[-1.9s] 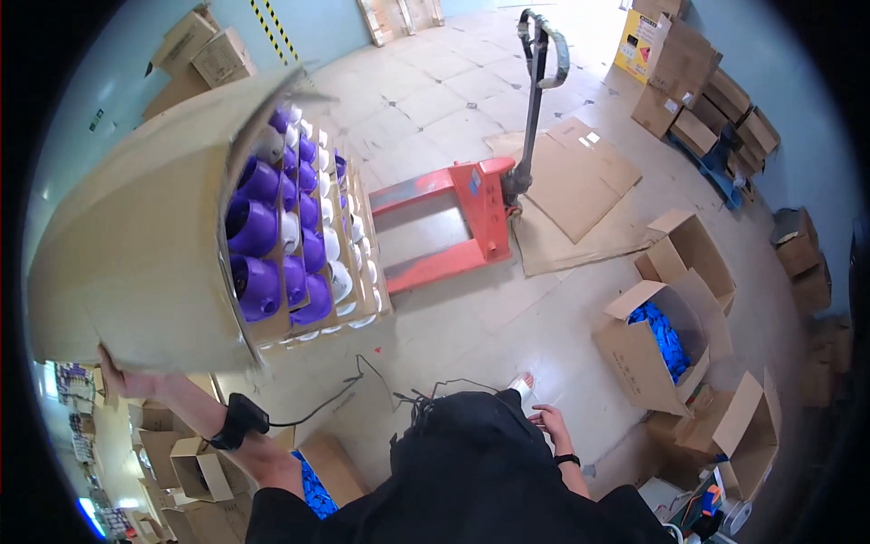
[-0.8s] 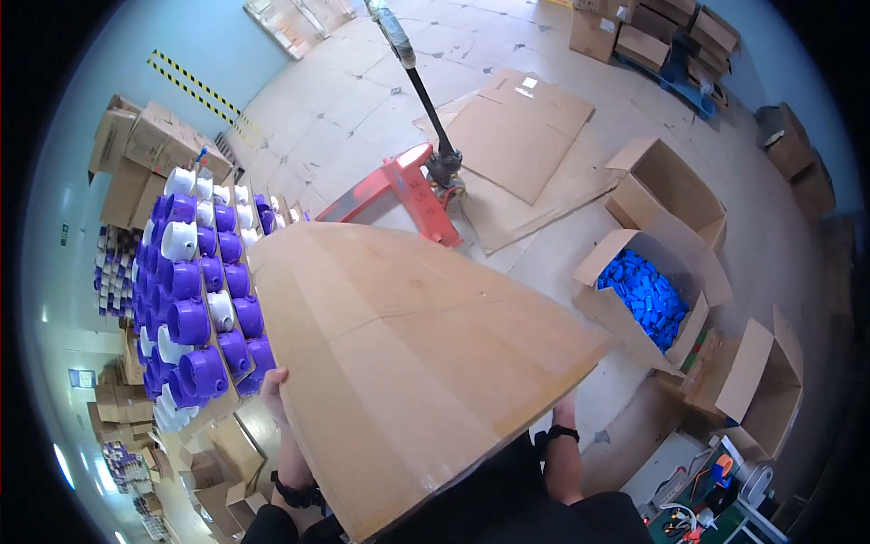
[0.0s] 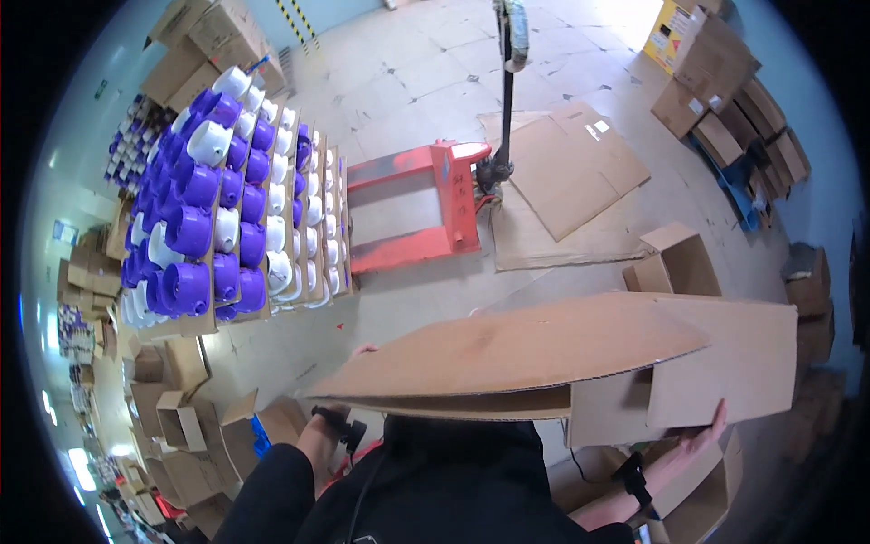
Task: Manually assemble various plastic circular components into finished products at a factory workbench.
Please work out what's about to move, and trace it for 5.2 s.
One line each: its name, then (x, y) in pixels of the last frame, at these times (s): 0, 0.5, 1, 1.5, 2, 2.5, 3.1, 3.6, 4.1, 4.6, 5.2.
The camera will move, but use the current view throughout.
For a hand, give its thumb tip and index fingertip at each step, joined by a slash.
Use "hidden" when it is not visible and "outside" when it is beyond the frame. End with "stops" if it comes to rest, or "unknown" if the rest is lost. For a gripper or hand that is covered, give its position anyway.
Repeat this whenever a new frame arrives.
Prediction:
large flattened cardboard box: (571, 360) (670, 267) (685, 170) (641, 98) (589, 135) (562, 159) (562, 159) (562, 159) hidden hidden hidden
purple motor base: (186, 288) (186, 288) (186, 288) (186, 288) (186, 288) (186, 288) (186, 288) (186, 288) (186, 288) (185, 291) (269, 507)
purple plastic ring: hidden hidden hidden hidden hidden hidden hidden hidden (196, 273) (209, 254) (264, 458)
left hand: (370, 352)/(384, 347) (501, 256)/(507, 253) (559, 206)/(555, 208) (583, 232)/(580, 232) (593, 211)/(588, 211) (598, 238)/(594, 237) (574, 279)/(569, 275) (555, 358)/(550, 354) (541, 389)/(535, 387) (421, 452)/(416, 447) (445, 501)/(443, 496)
right hand: (724, 402)/(724, 390) (814, 285)/(808, 279) (752, 134)/(748, 133) (681, 81)/(678, 80) (665, 124)/(660, 122) (656, 182)/(653, 185) (622, 151)/(620, 157) (554, 188)/(550, 197) (426, 256)/(429, 263) (187, 294)/(179, 288) (209, 412)/(202, 413)

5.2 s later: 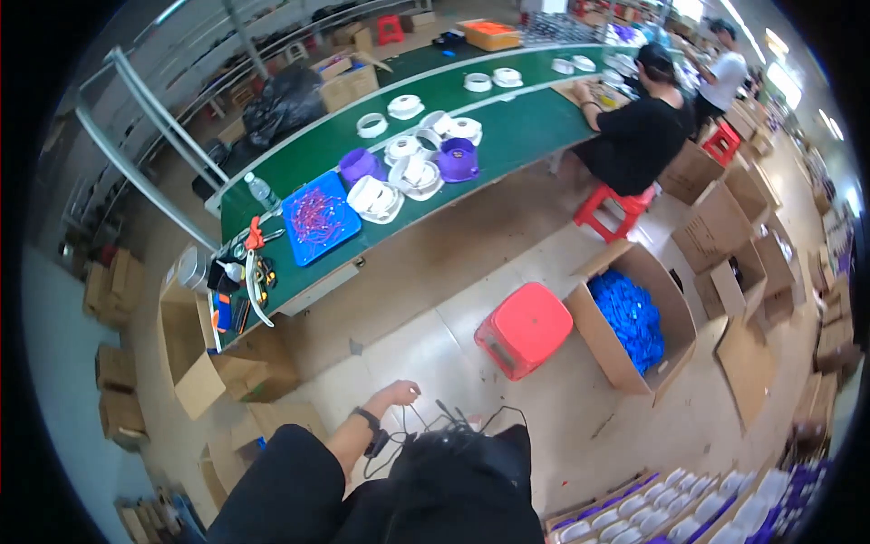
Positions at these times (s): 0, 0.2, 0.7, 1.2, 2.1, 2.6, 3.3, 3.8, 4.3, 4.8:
purple motor base: (586, 469) (531, 379) (418, 206) (321, 165) (387, 120) stops
purple plastic ring: (608, 460) (564, 381) (454, 212) (450, 128) (348, 174) (282, 191) (346, 142) stops
red plastic stool: (525, 330) (525, 330) (525, 330) (525, 330) (525, 330) (525, 330) (525, 330) (538, 318) (509, 301) (494, 272)
left hand: (413, 396)/(419, 394) (393, 376)/(399, 371) (396, 182)/(402, 182) (302, 162)/(302, 162) (324, 156)/(333, 148) (276, 203)/(265, 210) (349, 280)/(352, 281) (464, 285)/(460, 285) (473, 278)/(473, 277) (449, 265)/(448, 263)
right hand: (673, 489)/(688, 474) (656, 478)/(667, 461) (446, 201)/(448, 196) (410, 116)/(408, 112) (348, 152)/(335, 153) (457, 144)/(450, 141) (521, 151)/(513, 144) (527, 145)/(516, 141) (528, 137)/(521, 134) (533, 135)/(526, 130)

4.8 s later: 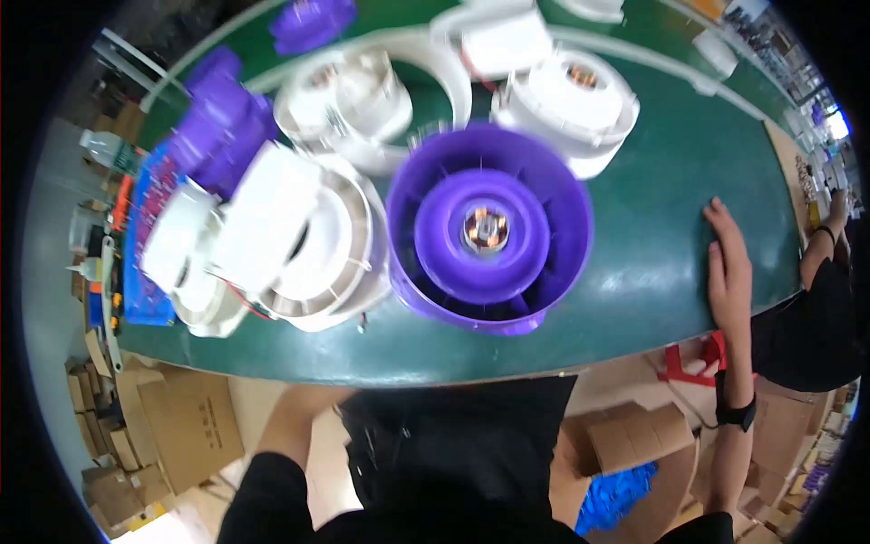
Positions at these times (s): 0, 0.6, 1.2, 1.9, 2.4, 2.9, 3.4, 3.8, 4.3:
white plastic ring: (492, 38) (492, 38) (492, 38) outside outside outside outside hidden hidden
white motor base: (571, 106) (571, 106) (571, 106) (571, 106) (571, 106) (571, 106) (514, 156) (564, 30) (554, 83)
red plastic stool: (438, 436) (442, 385) (442, 385) hidden hidden hidden hidden hidden hidden
left hand: (361, 409)/(367, 393) (347, 489)/(347, 451) (278, 143)/outside (281, 28)/outside outside outside outside unknown
right hand: (720, 245)/(712, 216) (743, 59)/(708, 45) unknown

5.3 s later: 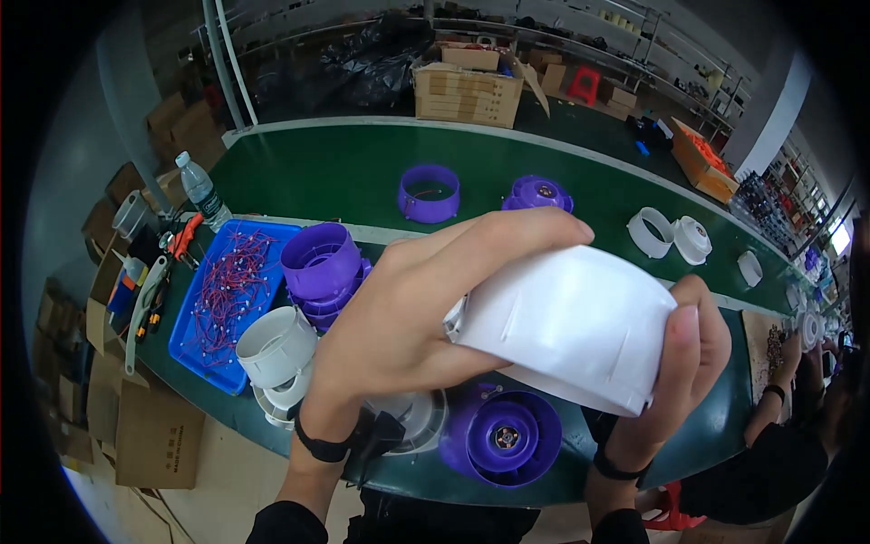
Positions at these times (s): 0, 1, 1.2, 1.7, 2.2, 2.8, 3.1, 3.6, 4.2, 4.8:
white plastic ring: (568, 326) (578, 268) (578, 263) (455, 204) (283, 170) (308, 190) (305, 191) (327, 188) stops
white motor base: hidden hidden hidden (581, 331) (590, 334) (575, 308) (511, 210) (417, 203) (396, 180) (396, 180)
left hand: (547, 347)/(568, 229) (518, 362)/(480, 198) (491, 353)/(485, 200) (439, 320)/(392, 279) (277, 183)/(242, 179) (310, 195)/(286, 197) (297, 206)/(294, 192) (277, 235)/(286, 210) (297, 235)/(311, 214) (500, 492)/(530, 461)
right hand: (677, 307)/(648, 331) (711, 292)/(646, 220) (707, 293)/(652, 224) (649, 255)/(650, 205) (612, 321)/(606, 290) (597, 325)/(601, 324) (550, 234)/(556, 232) (436, 227)/(435, 213) (558, 216)/(538, 209) (648, 257)/(631, 236)

